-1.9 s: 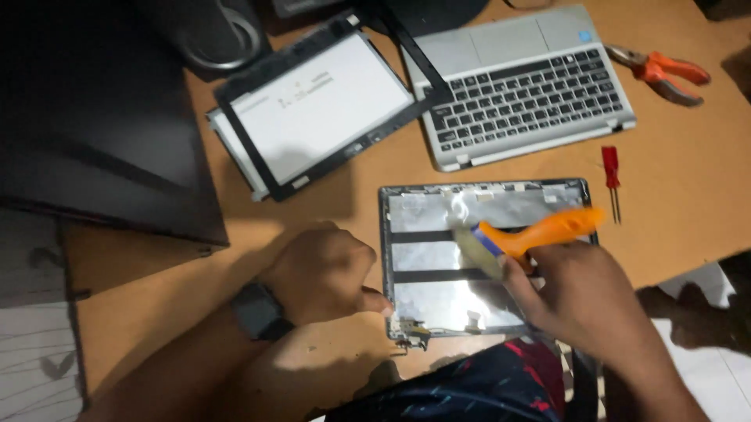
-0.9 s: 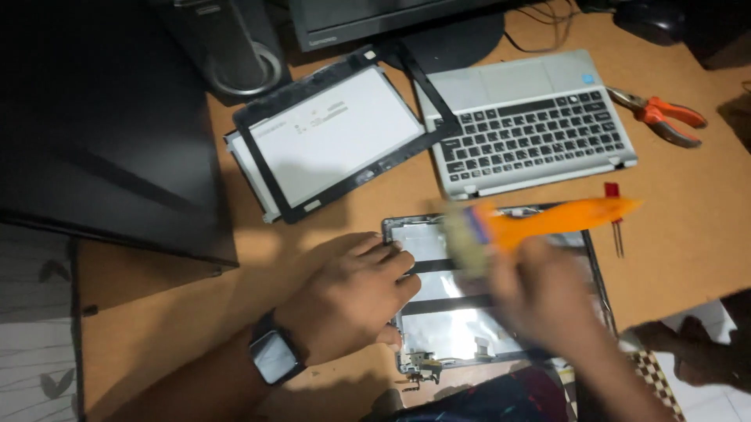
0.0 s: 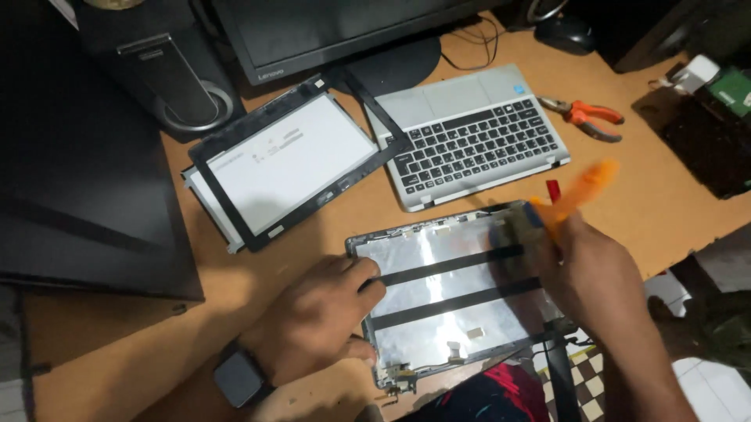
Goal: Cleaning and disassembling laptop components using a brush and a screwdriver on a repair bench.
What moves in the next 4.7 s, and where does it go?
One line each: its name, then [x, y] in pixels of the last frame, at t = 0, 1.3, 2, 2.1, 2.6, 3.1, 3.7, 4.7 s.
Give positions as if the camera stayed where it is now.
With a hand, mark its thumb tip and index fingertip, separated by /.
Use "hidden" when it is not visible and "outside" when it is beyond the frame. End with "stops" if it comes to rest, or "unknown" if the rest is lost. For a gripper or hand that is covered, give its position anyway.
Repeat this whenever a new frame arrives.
orange-handled paint brush: [552, 213] [670, 207] [664, 191] [663, 190] [651, 188] [624, 187] stops
small red screwdriver: [554, 193] [554, 193] [554, 193] [554, 193] [554, 193] [561, 193] [648, 225] [479, 265]
left hand: [371, 360]/[372, 304] [374, 343]/[374, 298] [436, 290]/[434, 227] [406, 281]/[419, 201] [363, 310]/[374, 231] [368, 299]/[373, 230] [370, 295]/[377, 232] [357, 273]/[359, 217]
right hand: [527, 231]/[552, 250] [634, 223]/[649, 246] [649, 197]/[655, 230] [648, 197]/[664, 235] [640, 193]/[661, 197] [566, 212]/[566, 207] [633, 223]/[655, 221] [488, 278]/[482, 267]

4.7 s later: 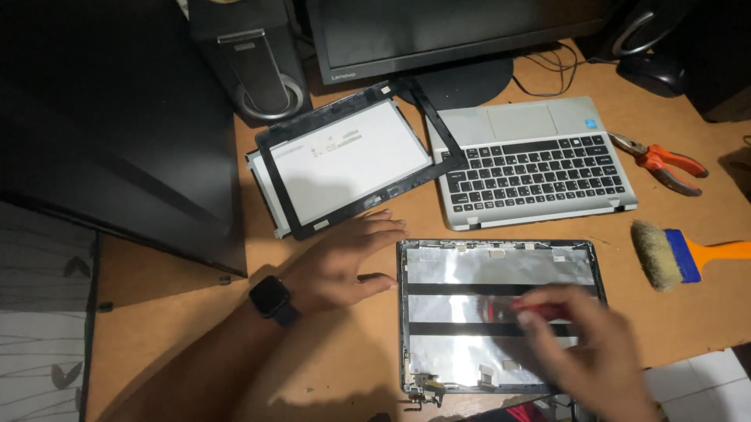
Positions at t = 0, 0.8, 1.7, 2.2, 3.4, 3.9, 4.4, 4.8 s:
small red screwdriver: [522, 307] [507, 321] [655, 294] [648, 296] hidden hidden hidden [617, 247]
left hand: [393, 287]/[406, 233] [415, 265]/[420, 232] [413, 257]/[404, 240] [393, 249]/[370, 245] [423, 253]/[404, 249] [418, 242]/[400, 239] [419, 236]/[419, 221] [402, 232]/[420, 224]
right hand: [528, 321]/[523, 308] [515, 336]/[507, 321] [656, 332]/[644, 302] [636, 330]/[639, 300] [630, 322]/[631, 290] [646, 313]/[659, 287] [631, 296]/[637, 269] [629, 293]/[637, 268]

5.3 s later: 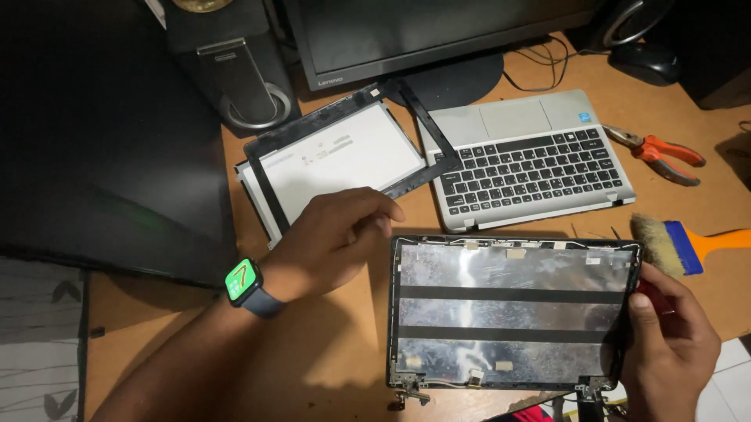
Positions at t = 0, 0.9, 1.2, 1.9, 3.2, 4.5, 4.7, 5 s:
small red screwdriver: [620, 240] [638, 293] [644, 292] [645, 294] [654, 299] stops
left hand: [379, 222]/[399, 224] [464, 259]/[461, 254] [463, 254]/[461, 254] [459, 246]/[455, 264] [478, 263]/[456, 260] [468, 250]/[456, 268] [456, 235]/[436, 276] [465, 252]/[460, 253]
right hand: [636, 293]/[643, 269] [631, 295]/[637, 269] [634, 297]/[640, 271] [634, 296]/[643, 271] [642, 302]/[654, 277] stops

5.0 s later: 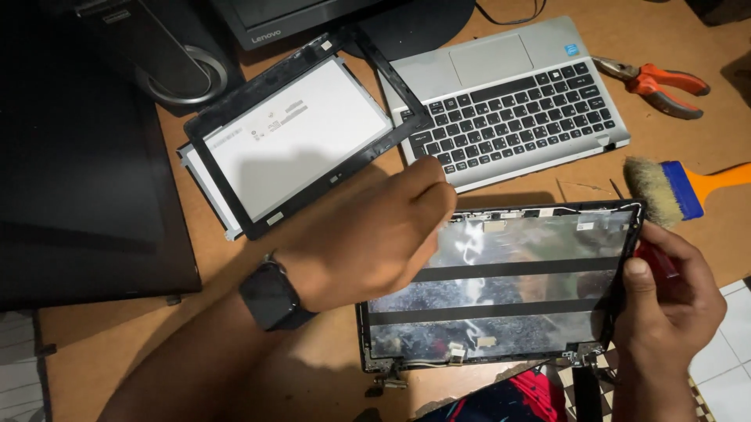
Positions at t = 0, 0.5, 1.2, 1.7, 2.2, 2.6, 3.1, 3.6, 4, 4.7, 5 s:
small red screwdriver: [650, 252] [648, 249] [649, 249] [648, 248] [651, 248] [646, 247] [645, 246] [638, 242] [632, 240] stops
left hand: [431, 225]/[424, 227] [431, 226]/[438, 216] [443, 214]/[432, 225] [445, 214]/[419, 228] [432, 217]/[409, 239] [436, 210]/[431, 223] [449, 208]/[434, 221] [444, 206]/[429, 208] [443, 208]/[434, 203] [432, 211]/[416, 214] [426, 213]/[420, 216]
right hand: [634, 257]/[652, 229] [632, 255]/[653, 227] [634, 253]/[654, 226] [633, 252]/[651, 225] [633, 252]/[652, 224] [630, 250]/[649, 223] [628, 250]/[646, 221] [618, 243]/[634, 215] [615, 243]/[628, 216] stops

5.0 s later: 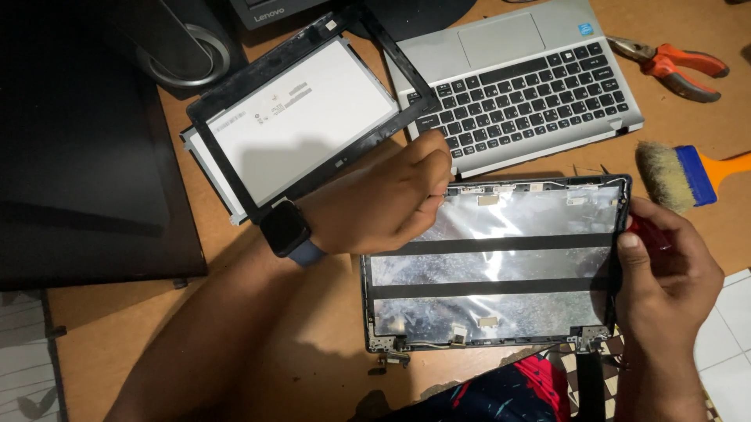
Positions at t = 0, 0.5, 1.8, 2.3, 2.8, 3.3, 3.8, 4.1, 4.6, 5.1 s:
small red screwdriver: [642, 226] [641, 226] [452, 162] [428, 210] [434, 161] [394, 225] [433, 210] [406, 171] [470, 169] [489, 270]
foil-lined laptop lid cover: [492, 264] [495, 264] [480, 265] [471, 266] [480, 269] stops
thin laptop cable: hidden hidden hidden [373, 215] [378, 209] hidden hidden hidden [394, 209] [377, 285]
left hand: [433, 197]/[427, 200] [435, 189]/[429, 193] [370, 200]/[388, 192] [360, 195]/[384, 188] [361, 202]/[387, 190] [361, 198]/[386, 188] [359, 200]/[388, 189] [363, 197]/[380, 193] [356, 193]/[389, 188] [358, 194]/[387, 193]
right hand: [623, 230]/[639, 203] [624, 231]/[637, 202] [444, 209]/[445, 176] [428, 242]/[421, 226] [433, 194]/[440, 187] [395, 257]/[403, 242] [421, 236]/[428, 221] [397, 207]/[409, 204] [469, 200]/[470, 200] [475, 302]/[478, 292]

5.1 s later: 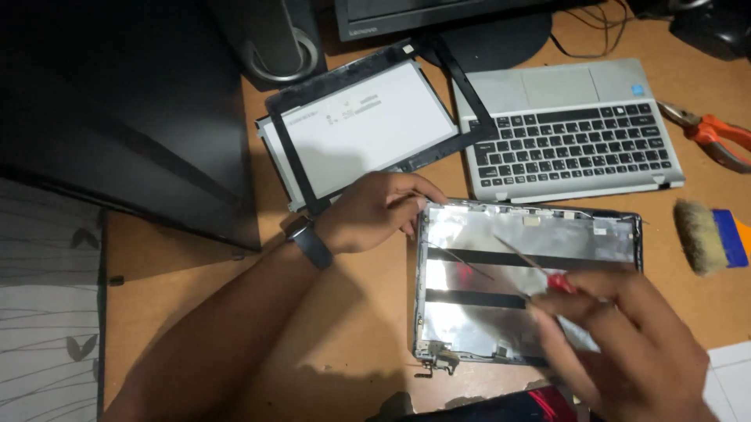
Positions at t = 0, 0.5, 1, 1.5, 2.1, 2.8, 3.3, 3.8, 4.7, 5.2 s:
small red screwdriver: [552, 278] [578, 230] [572, 302] [708, 298] [652, 260] [425, 266] [439, 311] [621, 297] [683, 313] [745, 328]
foil-lined laptop lid cover: [528, 285] [525, 277] [524, 275] [520, 274] [517, 278] [516, 275] [516, 279] [521, 288] [527, 282] [538, 279]
thin laptop cable: [472, 267] [490, 246] [516, 275] [537, 297] [490, 248] [483, 244] [475, 240] stops
left hand: [418, 198]/[444, 201] [416, 196]/[438, 205] [411, 198]/[438, 206] [411, 195]/[435, 204] [412, 198]/[436, 207] [413, 198]/[435, 201] [411, 202]/[436, 209] [416, 208]/[435, 216] [412, 275]/[418, 305] [432, 298]/[424, 293]
right hand: [534, 306]/[539, 297] [571, 252]/[570, 259] [552, 332]/[555, 321] [676, 331]/[675, 323] [629, 294]/[636, 281] [445, 289]/[427, 273] [452, 331]/[432, 317] [604, 339]/[601, 306] [625, 354]/[661, 317] [747, 353]/[734, 338]

